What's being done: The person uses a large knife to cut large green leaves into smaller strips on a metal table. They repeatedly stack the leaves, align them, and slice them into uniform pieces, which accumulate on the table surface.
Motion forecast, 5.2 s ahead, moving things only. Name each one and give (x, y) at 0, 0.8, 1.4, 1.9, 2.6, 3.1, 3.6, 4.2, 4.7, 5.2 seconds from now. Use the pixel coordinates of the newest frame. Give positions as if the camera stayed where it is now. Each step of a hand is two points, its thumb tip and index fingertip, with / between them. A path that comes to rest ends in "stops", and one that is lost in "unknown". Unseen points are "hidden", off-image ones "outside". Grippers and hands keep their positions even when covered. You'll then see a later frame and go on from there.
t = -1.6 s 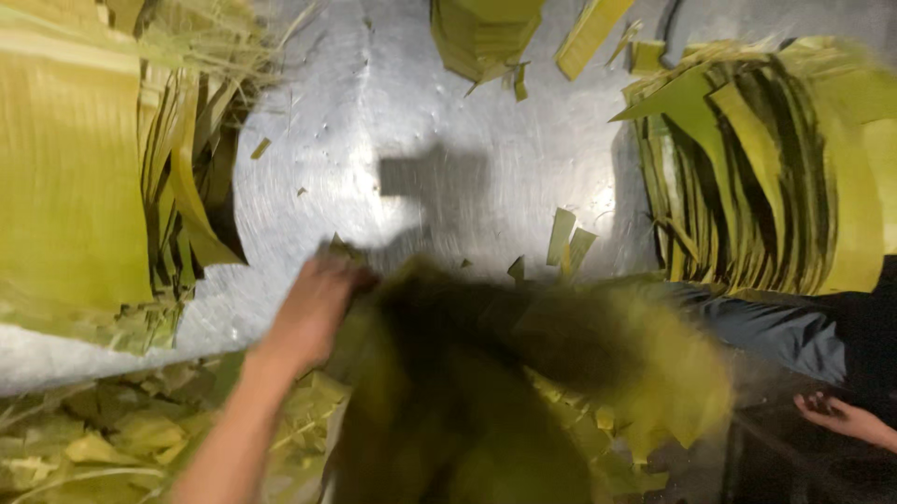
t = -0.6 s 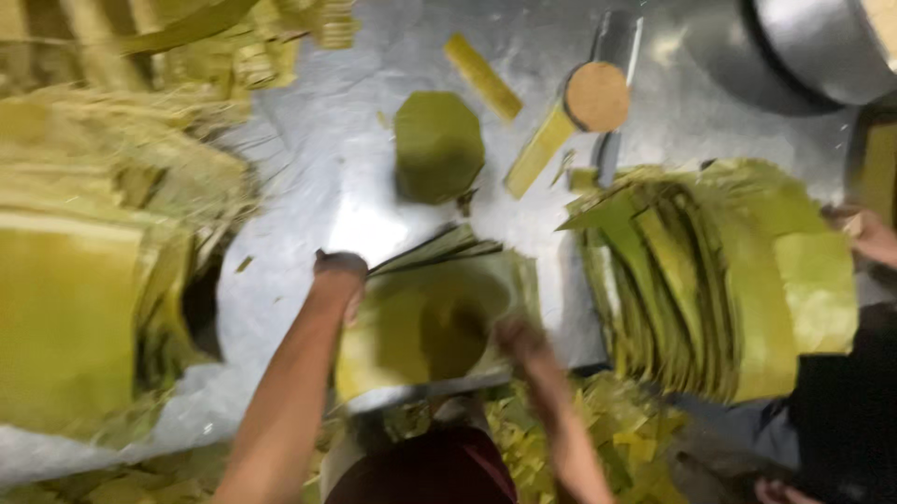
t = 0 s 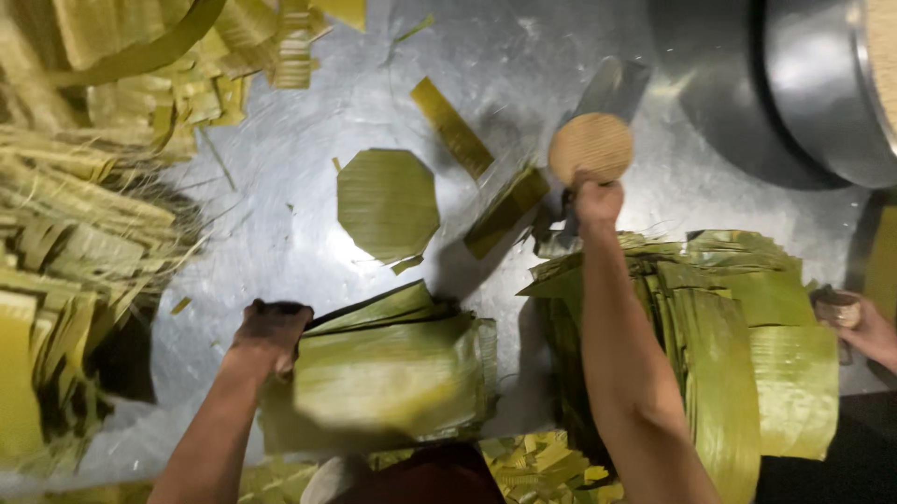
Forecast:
stack of banana leaf sheets: (390, 375) (364, 382) (356, 372) (356, 372) (375, 369) (370, 377) (370, 367) (383, 363) (382, 353) (384, 348)
round wooden disc: (590, 150) (381, 442) (330, 385) (330, 388) (347, 382) (342, 387) (349, 392) hidden hidden hidden
steel cleaver with gray handle: (605, 112) (348, 395) (404, 390) (429, 409) (396, 437) (418, 427) (332, 417) (346, 383) (346, 369) (358, 363)
left hand: (283, 370)/(303, 325) (289, 370)/(274, 308) (317, 389)/(311, 379) (319, 386)/(301, 378) (375, 367)/(374, 352) (374, 373)/(368, 359) (372, 368)/(372, 355) stops
right hand: (578, 170)/(582, 166) (392, 464)/(396, 453) (439, 431)/(441, 433) (472, 450)/(464, 455) (465, 453)/(448, 447) (460, 453)/(480, 406) (406, 418)/(431, 386) (394, 414)/(413, 372) stops

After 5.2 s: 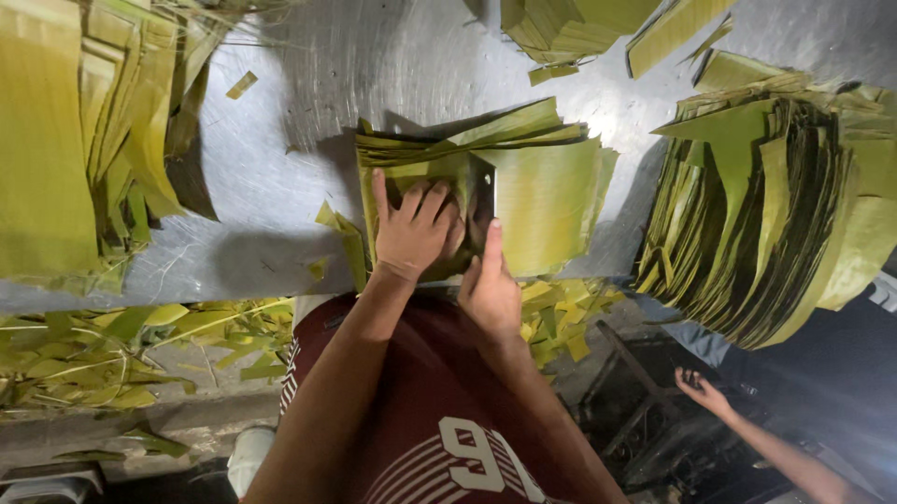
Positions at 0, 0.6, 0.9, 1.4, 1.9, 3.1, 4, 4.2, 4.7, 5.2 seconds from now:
stack of banana leaf sheets: (491, 193) (494, 180) (499, 179) (501, 177) (516, 189) (605, 211) (576, 169) (581, 172) (573, 193) (571, 200)
steel cleaver with gray handle: (481, 210) (474, 149) (472, 128) (441, 115) hidden (575, 151) (549, 108) (546, 97) (562, 113) (549, 196)
left hand: (458, 213)/(448, 203) (457, 216)/(450, 203) (458, 213)/(453, 205) (416, 204)/(409, 188) (422, 202)/(407, 199) (531, 218)/(528, 209) (527, 203)/(520, 192) (524, 199)/(519, 192) (521, 207)/(511, 204) (522, 211)/(515, 205)
right hand: (474, 261)/(502, 221) (466, 225)/(493, 171) (468, 212)/(493, 150) (451, 192)/(455, 138) (422, 223)/(427, 207) (548, 237)/(586, 181) (543, 209)/(576, 146) (533, 200)/(563, 140) (552, 218)/(586, 153) (545, 280)/(568, 231)

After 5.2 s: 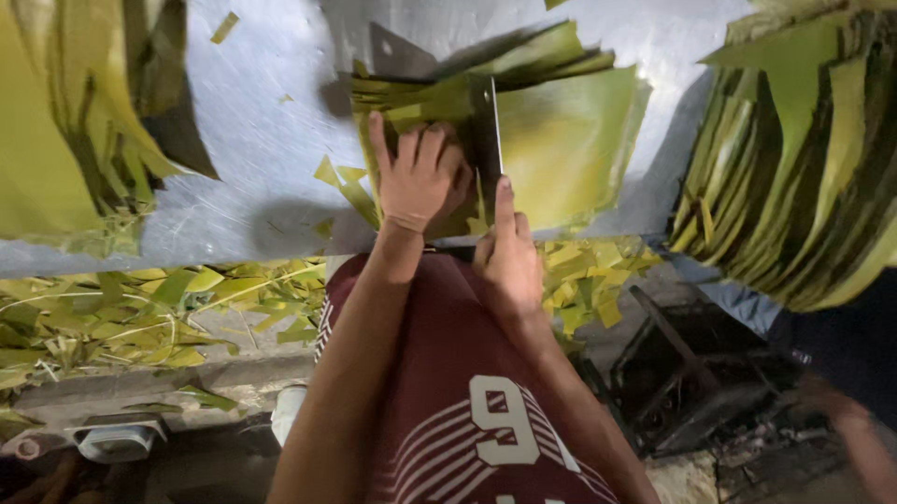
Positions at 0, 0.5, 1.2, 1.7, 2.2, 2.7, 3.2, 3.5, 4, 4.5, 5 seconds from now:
stack of banana leaf sheets: (502, 140) (511, 142) (496, 141) (503, 140) (510, 137) (510, 140) (514, 137) (513, 138) (515, 140) (528, 124) (527, 127)
steel cleaver with gray handle: (488, 140) (491, 152) (492, 78) (492, 179) (491, 145) (487, 140) (490, 150) (484, 130) (472, 37) (486, 105) (478, 153)
left hand: (462, 159)/(450, 153) (463, 162)/(450, 158) (461, 152)/(450, 158) (461, 155)/(447, 157) (457, 159)/(448, 156) (457, 156)/(446, 157) (457, 161)/(445, 153) (451, 150)/(446, 144) (450, 146)/(445, 140) (462, 142)/(451, 136) (461, 142)/(453, 137)
right hand: (491, 237)/(510, 179) (491, 229)/(512, 180) (498, 194)/(525, 131) (498, 265)/(517, 227) (483, 223)/(503, 194) (481, 212)/(502, 174) (479, 229)/(507, 187) (500, 225)/(514, 159) (485, 169)/(500, 88) (495, 217)/(511, 152) (479, 247)/(496, 202)

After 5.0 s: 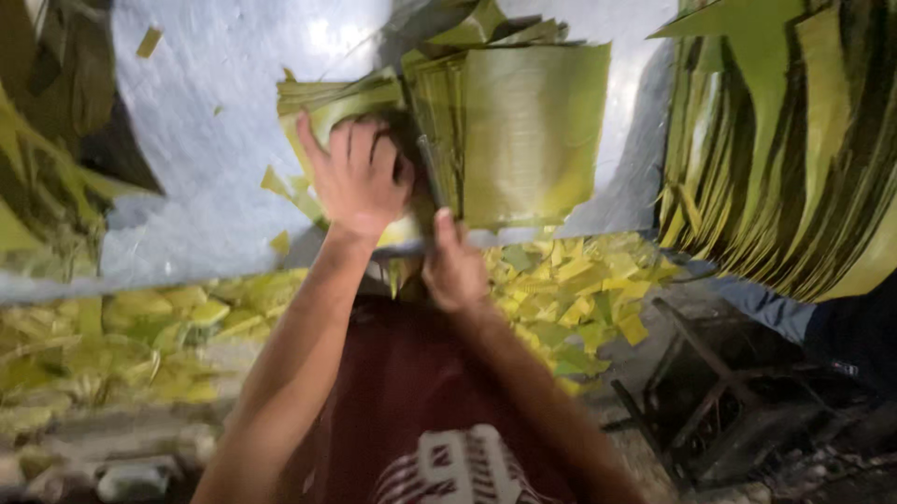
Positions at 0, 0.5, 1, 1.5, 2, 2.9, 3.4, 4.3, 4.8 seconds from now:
stack of banana leaf sheets: (462, 137) (460, 123) (463, 125) (460, 121) (479, 119) (479, 121) (480, 112) (490, 101) (489, 122)
steel cleaver with gray handle: (426, 165) (447, 160) (412, 74) (393, 31) (426, 151) (445, 156) (415, 35) (423, 100) (447, 171)
left hand: (399, 157)/(388, 153) (393, 139)/(385, 139) (393, 146)/(386, 145) (396, 156)/(389, 143) (401, 148)/(389, 146) (409, 149)/(395, 134) (397, 130)/(394, 129) (398, 125)/(396, 121) (400, 118)/(396, 116)
right hand: (437, 258)/(446, 212) (471, 246)/(481, 182) (437, 166)/(452, 104) (430, 161)/(436, 83) (448, 231)/(451, 184) (459, 232)/(473, 178) (426, 134)/(437, 53) (445, 212)/(445, 153) (472, 254)/(486, 201)

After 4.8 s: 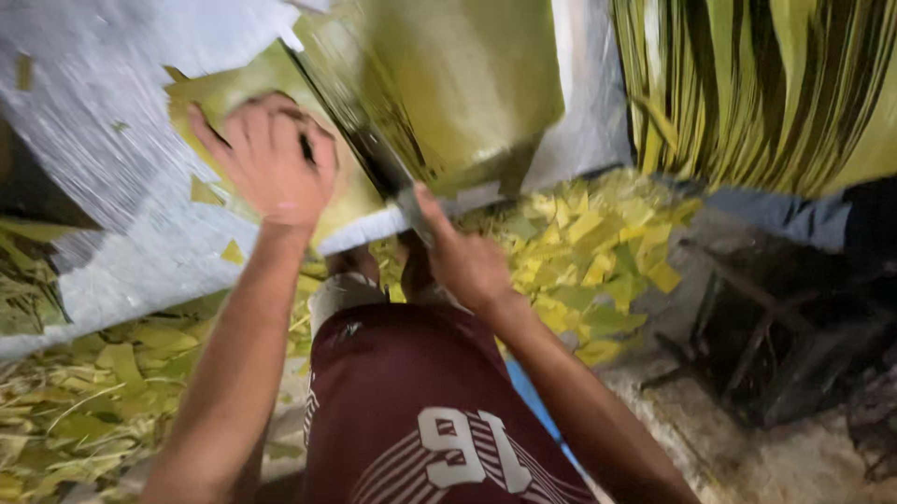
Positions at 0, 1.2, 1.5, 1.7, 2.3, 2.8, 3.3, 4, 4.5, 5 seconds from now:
stack of banana leaf sheets: (399, 98) (403, 83) (405, 64) (416, 61) (402, 60) (415, 65) (412, 66) (400, 72) (392, 75) (390, 64)
steel cleaver with gray handle: (381, 161) (429, 212) (317, 59) (303, 25) (320, 61) (324, 15) (315, 50) (322, 60) (370, 159) (424, 232)
left hand: (303, 118)/(298, 118) (306, 103)/(292, 100) (307, 107)/(293, 99) (317, 111)/(303, 110) (307, 94)/(293, 88) (301, 92)/(290, 89) (310, 94)/(293, 92) (297, 91)/(278, 96) (289, 91)/(274, 92) (283, 86)/(265, 88)
right hand: (432, 239)/(429, 181) (450, 286)/(471, 228) (378, 170)/(356, 95) (366, 135)/(336, 52) (384, 165)/(345, 77) (384, 132)/(373, 37) (384, 181)/(354, 89) (384, 184)/(359, 80) (430, 268)/(416, 193) (442, 281)/(461, 222)

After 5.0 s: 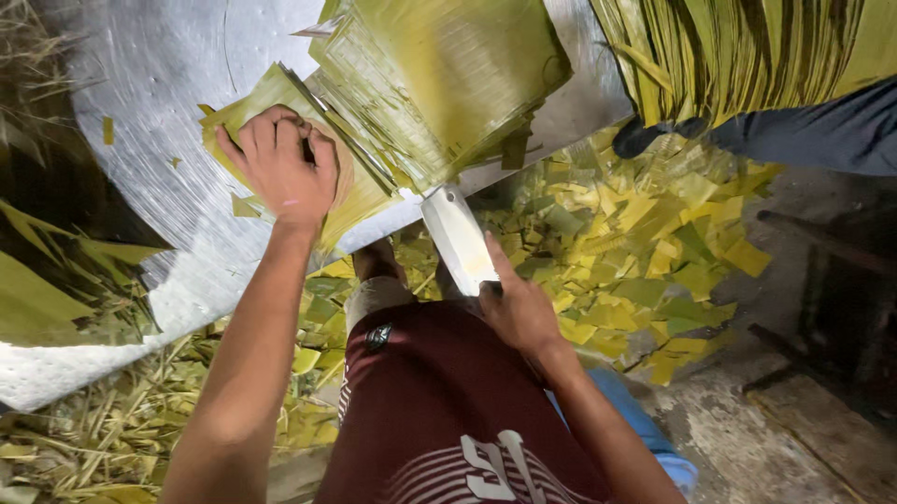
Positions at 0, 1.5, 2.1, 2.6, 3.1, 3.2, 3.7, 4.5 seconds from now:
stack of banana leaf sheets: (413, 91) (445, 74) (445, 74) (445, 74) (445, 74) (445, 74) (445, 74) (448, 122)
small bundle of cut banana leaf squares: hidden (359, 169) (309, 221) (316, 282) (472, 147) (484, 139) (450, 96) (450, 168)
round wooden disc: hidden (351, 189) hidden hidden (459, 147) (476, 130) (461, 99) (466, 175)
steel cleaver with gray handle: (458, 241) (450, 244) (556, 175) outside outside stops
left hand: (318, 132)/(304, 136) (362, 155)/(415, 151) (307, 231)/(324, 217) (329, 271)/(348, 254) (429, 119)/(463, 99) (445, 103)/(479, 84) (426, 79)/(334, 23) (420, 189)/(377, 190)
right hand: (481, 286)/(492, 227) (448, 282)/(467, 236) (544, 237)/(558, 214) outside (535, 130)/(536, 69) (504, 153)/(521, 103) (480, 131)/(500, 112) (497, 184)/(521, 164)

